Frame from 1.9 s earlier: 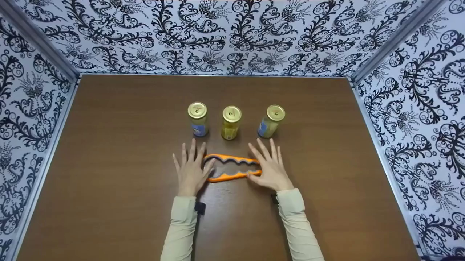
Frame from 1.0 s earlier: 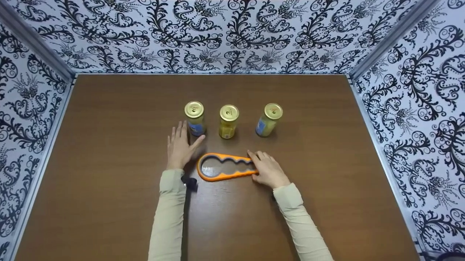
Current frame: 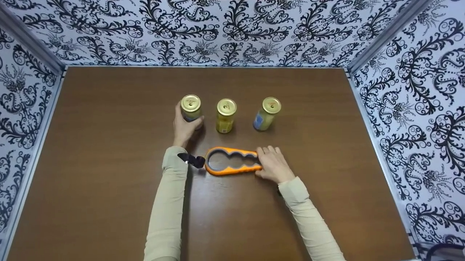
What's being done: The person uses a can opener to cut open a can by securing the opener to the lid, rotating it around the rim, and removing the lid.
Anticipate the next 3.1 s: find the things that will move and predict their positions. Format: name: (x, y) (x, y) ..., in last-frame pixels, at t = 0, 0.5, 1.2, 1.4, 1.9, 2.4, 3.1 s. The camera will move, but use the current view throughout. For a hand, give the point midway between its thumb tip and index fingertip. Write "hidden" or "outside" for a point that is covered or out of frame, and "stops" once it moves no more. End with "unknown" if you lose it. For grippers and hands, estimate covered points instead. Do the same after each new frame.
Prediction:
orange and gray jar opener: (234, 161) (243, 153) (246, 139) (244, 136) (234, 135) (225, 141) (225, 144)
glass jar with blue label: (192, 116) (191, 120) (194, 131) (196, 136) (216, 144) (226, 150) hidden
gold lid with white underside: (190, 103) (190, 107) (193, 120) (196, 125) (216, 135) (227, 142) (229, 145)
left hand: (195, 111) (196, 116) (198, 127) (200, 132) (219, 145) (229, 152) (228, 154)
right hand: (259, 165) (267, 159) (273, 149) (273, 146) (263, 144) (255, 147) (255, 149)

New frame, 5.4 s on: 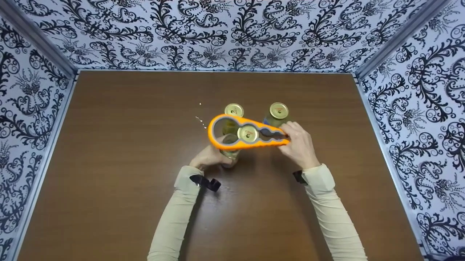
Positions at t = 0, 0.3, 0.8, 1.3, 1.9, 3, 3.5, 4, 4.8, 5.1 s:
orange and gray jar opener: (247, 133) (253, 136) (258, 140) (256, 144) (253, 148) (246, 150) (244, 149) (241, 150) (236, 154) (236, 154)
glass jar with blue label: hidden (220, 144) (206, 133) (203, 126) (194, 116) stops
gold lid with white underside: (248, 134) (253, 137) (258, 143) (255, 145) (253, 150) (246, 151) (243, 150) (240, 152) (236, 155) (236, 155)
right hand: (281, 140) (285, 146) (286, 155) (283, 160) (280, 164) (272, 165) (271, 164) (268, 165) (263, 167) (263, 167)

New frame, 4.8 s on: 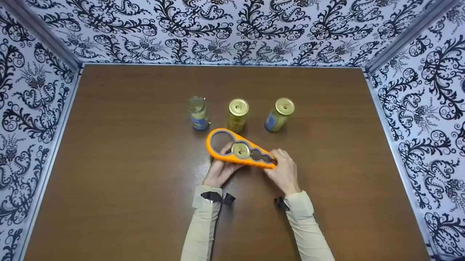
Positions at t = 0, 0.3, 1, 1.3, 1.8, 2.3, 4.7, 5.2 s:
orange and gray jar opener: (240, 150) (240, 150) (241, 152) (241, 152) (246, 149) (256, 144) hidden hidden
gold lid with white underside: (240, 151) (240, 151) (241, 153) (241, 154) (239, 155) (233, 154) (202, 141) (204, 142)
left hand: (235, 146) (235, 147) (238, 149) (239, 150) (237, 149) (231, 146) (206, 141) (207, 142)
right hand: (268, 164) (267, 164) (268, 165) (270, 165) (274, 163) (282, 161) unknown

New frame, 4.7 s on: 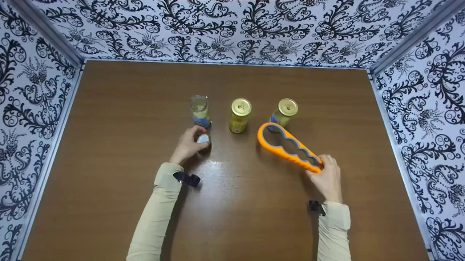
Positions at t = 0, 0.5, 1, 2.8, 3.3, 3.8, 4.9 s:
orange and gray jar opener: hidden hidden hidden hidden hidden (291, 143) (254, 141)
glass jar of green olives: (238, 121) (238, 121) (238, 121) (239, 118) (236, 122) (233, 133) (247, 148)
gold metal jar lid: (241, 107) (241, 107) (241, 107) (241, 107) (238, 111) (235, 123) (251, 141)
left hand: (208, 140) (208, 142) (211, 141) (245, 118) (241, 122) (238, 132) (255, 152)

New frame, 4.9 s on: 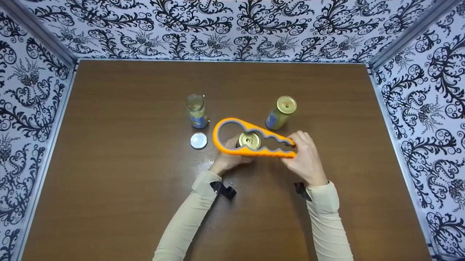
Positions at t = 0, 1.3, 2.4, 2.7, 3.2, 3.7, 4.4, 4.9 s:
orange and gray jar opener: (253, 140) (250, 150) (254, 142) (261, 119) (271, 120) (276, 123) (277, 126) (278, 128)
glass jar of green olives: (246, 148) hidden hidden (242, 155) (240, 148) (235, 136) (233, 127) (233, 119)
gold metal jar lid: (249, 141) (251, 149) (255, 142) (261, 120) (272, 121) (276, 124) (277, 126) (279, 129)
right hand: (286, 151) (288, 147) (289, 139) (294, 136) (300, 143) (304, 149) (304, 151) (304, 155)

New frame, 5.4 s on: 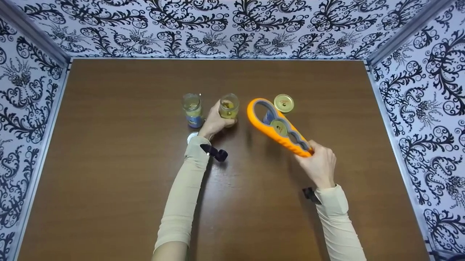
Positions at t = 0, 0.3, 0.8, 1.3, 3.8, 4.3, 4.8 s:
orange and gray jar opener: (279, 128) (279, 129) (281, 129) (280, 130) (242, 147) stops
gold metal jar lid: (279, 128) (279, 129) (281, 129) (280, 130) (242, 147) stops
right hand: (303, 155) (303, 155) (305, 157) (304, 159) (269, 164) (267, 161) (267, 161)

